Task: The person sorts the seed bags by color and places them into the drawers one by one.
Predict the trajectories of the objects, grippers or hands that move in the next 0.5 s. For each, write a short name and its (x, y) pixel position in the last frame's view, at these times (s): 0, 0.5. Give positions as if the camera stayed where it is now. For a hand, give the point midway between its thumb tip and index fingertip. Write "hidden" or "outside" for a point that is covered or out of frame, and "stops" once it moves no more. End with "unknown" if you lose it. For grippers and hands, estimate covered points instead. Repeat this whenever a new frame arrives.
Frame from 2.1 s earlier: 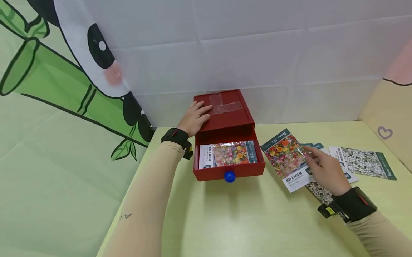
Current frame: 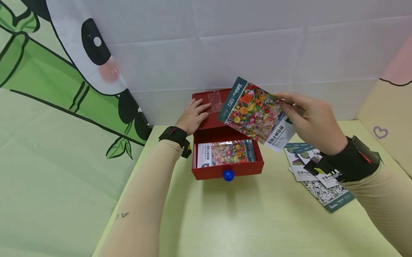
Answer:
colorful flower seed bag: (257, 114) (235, 118)
right hand: (271, 102) (245, 103)

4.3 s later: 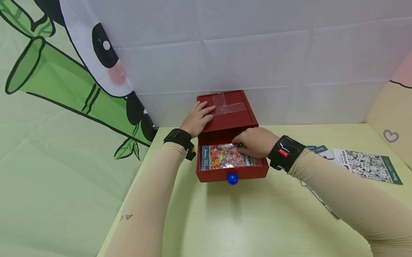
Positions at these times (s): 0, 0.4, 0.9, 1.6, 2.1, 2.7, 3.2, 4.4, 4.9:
red top drawer with blue knob: (232, 166) (232, 166) (232, 166) (232, 166) (232, 166) (230, 164) (231, 161) (232, 148) (234, 142)
right hand: (228, 148) (228, 147) (230, 141) (231, 187) (228, 195) (227, 188) (228, 183) (231, 165) (233, 158)

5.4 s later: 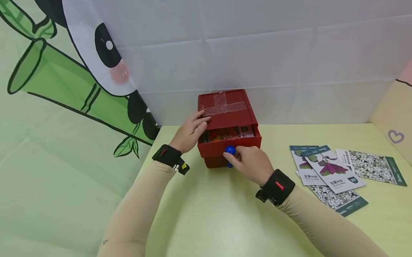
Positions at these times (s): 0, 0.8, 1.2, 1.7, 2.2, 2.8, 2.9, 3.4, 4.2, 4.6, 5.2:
red middle drawer with blue knob: (219, 160) (219, 160) (219, 160) (219, 160) (219, 160) (219, 160) (219, 160) (219, 160) (229, 152) (228, 151) (232, 149)
left hand: (203, 121) (206, 130) (205, 130) (206, 129) (206, 128) (206, 128) (206, 129) (206, 128) (225, 121) (225, 121) unknown
right hand: (225, 160) (224, 151) (223, 148) (223, 147) (223, 146) (223, 145) (223, 145) (223, 150) (222, 160) (221, 152) (222, 151)

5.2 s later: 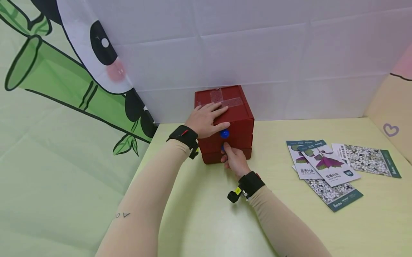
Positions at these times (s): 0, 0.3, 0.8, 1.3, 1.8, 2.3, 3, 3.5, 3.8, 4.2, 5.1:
red middle drawer with blue knob: (225, 146) (226, 144) (226, 144) (222, 152) (222, 155) (224, 159) (228, 162) (230, 164) (229, 166) (224, 171) (223, 173)
right hand: (217, 149) (219, 148) (218, 150) (213, 158) (213, 163) (216, 173) (221, 182) (222, 186) (222, 190) (215, 196) (215, 201)

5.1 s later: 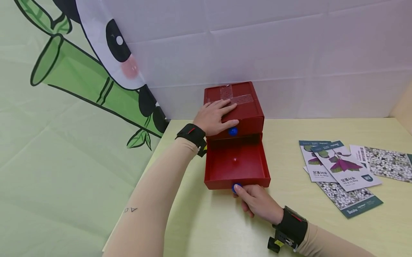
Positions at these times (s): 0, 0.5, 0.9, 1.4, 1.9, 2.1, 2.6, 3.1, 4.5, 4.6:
purple leaf seed bag: (346, 166) (346, 166) (346, 166) (346, 166) (346, 166) (346, 166) (346, 166) (339, 163) (325, 157) (321, 156)
purple leaf seed bag: (315, 162) (315, 162) (315, 162) (315, 162) (315, 162) (315, 162) (315, 162) (315, 162) (308, 162) (305, 163)
white flower seed bag: (349, 196) (349, 196) (349, 196) (349, 196) (349, 196) (349, 196) (349, 196) (349, 196) (376, 187) (368, 181)
right hand: (228, 193) (231, 192) (235, 196) (245, 194) (272, 172) (291, 168) (322, 169) (325, 176) (320, 166) (315, 167)

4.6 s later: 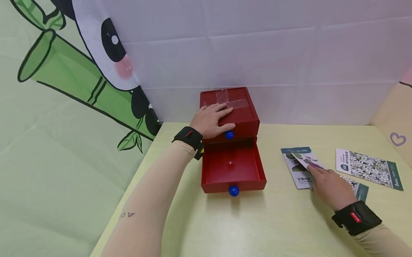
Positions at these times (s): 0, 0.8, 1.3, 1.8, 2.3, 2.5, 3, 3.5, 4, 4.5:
purple leaf seed bag: (311, 163) (300, 168) (278, 168) (276, 175) (279, 175) (279, 175) (281, 174) (277, 176) (281, 174) (291, 169)
purple leaf seed bag: (299, 170) (305, 163) stops
white flower seed bag: (353, 188) (342, 187) stops
right hand: (304, 173) (266, 179) (252, 181) (276, 173) (278, 176) (279, 177) (280, 178) (279, 181) (282, 176) (292, 163)

